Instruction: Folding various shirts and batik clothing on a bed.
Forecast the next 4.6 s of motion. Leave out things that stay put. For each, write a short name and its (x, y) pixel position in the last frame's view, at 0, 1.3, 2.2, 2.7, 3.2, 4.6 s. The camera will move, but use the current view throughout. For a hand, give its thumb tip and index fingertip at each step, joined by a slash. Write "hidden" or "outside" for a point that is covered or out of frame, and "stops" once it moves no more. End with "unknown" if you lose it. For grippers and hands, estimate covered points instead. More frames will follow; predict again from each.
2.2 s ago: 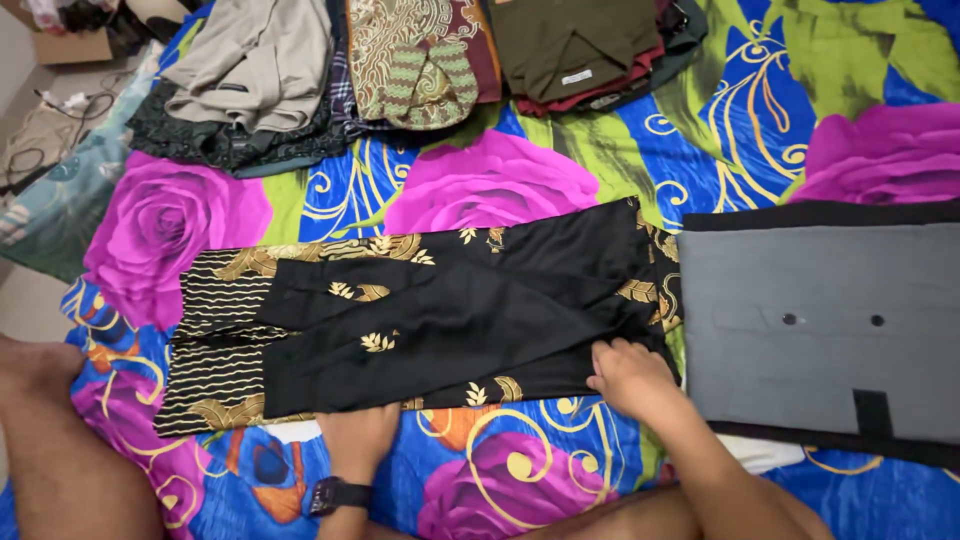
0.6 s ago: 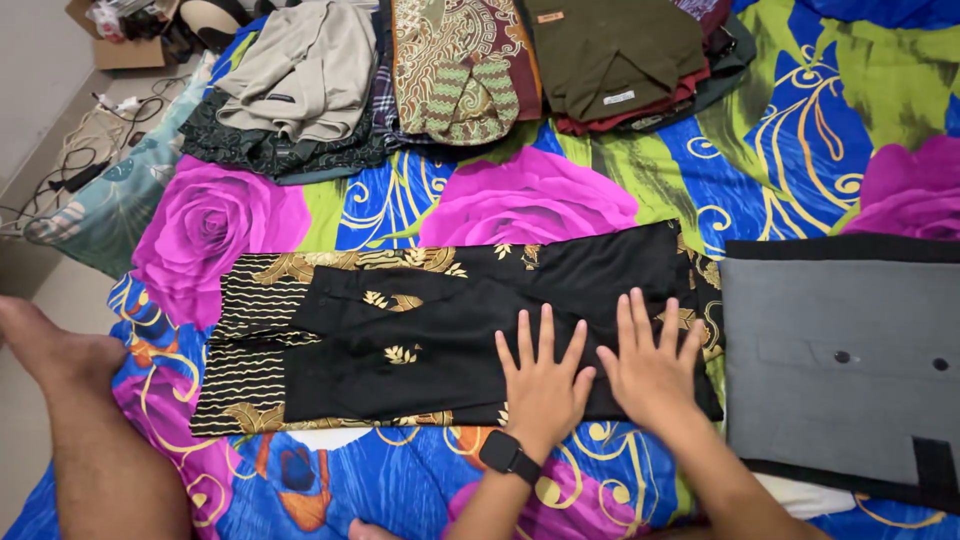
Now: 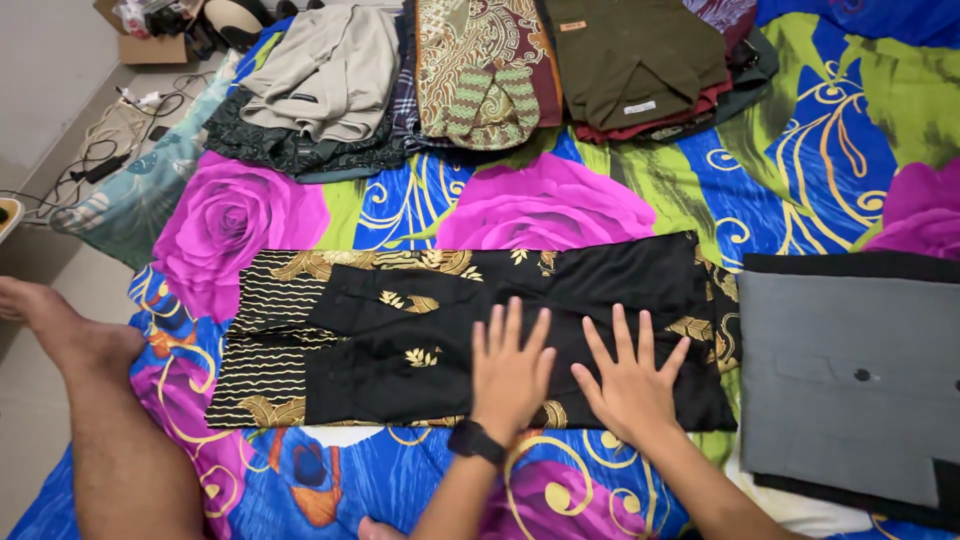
left hand: (552, 353)/(542, 309) (563, 345)/(546, 293) (567, 352)/(558, 305) (483, 407)/(466, 350) (360, 389)/(338, 339) (377, 366)/(360, 329)
right hand: (577, 370)/(588, 321) (597, 367)/(620, 314) (615, 357)/(639, 311) (617, 355)/(640, 310) (617, 353)/(640, 313) (426, 366)/(421, 319)

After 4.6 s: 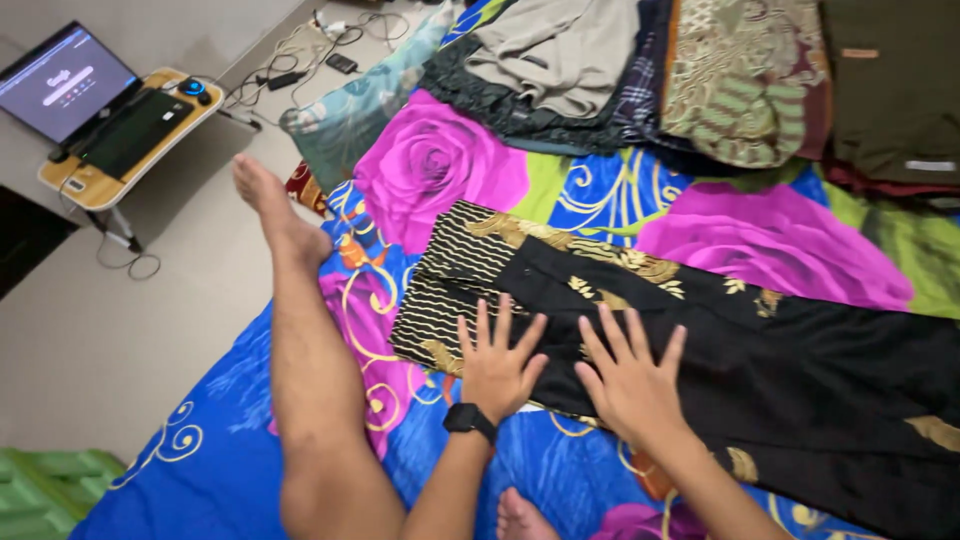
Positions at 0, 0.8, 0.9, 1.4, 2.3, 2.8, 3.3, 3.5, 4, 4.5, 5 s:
left hand: (541, 353)/(536, 311) (557, 371)/(554, 322) (561, 383)/(562, 332) (564, 382)/(563, 330) (530, 354)/(541, 314) (409, 321)/(393, 289) (546, 373)/(550, 325) (546, 370)/(538, 317) (536, 368)/(513, 316) (532, 370)/(524, 323) (528, 366)/(519, 320)
right hand: (591, 370)/(600, 322) (640, 376)/(659, 329) (626, 386)/(636, 338) (716, 404)/(730, 352) (807, 433)/(832, 392) (813, 427)/(837, 391) (817, 436)/(842, 393) (814, 434)/(842, 393) (819, 437)/(847, 395) (821, 435)/(850, 394) (717, 456)/(736, 406)

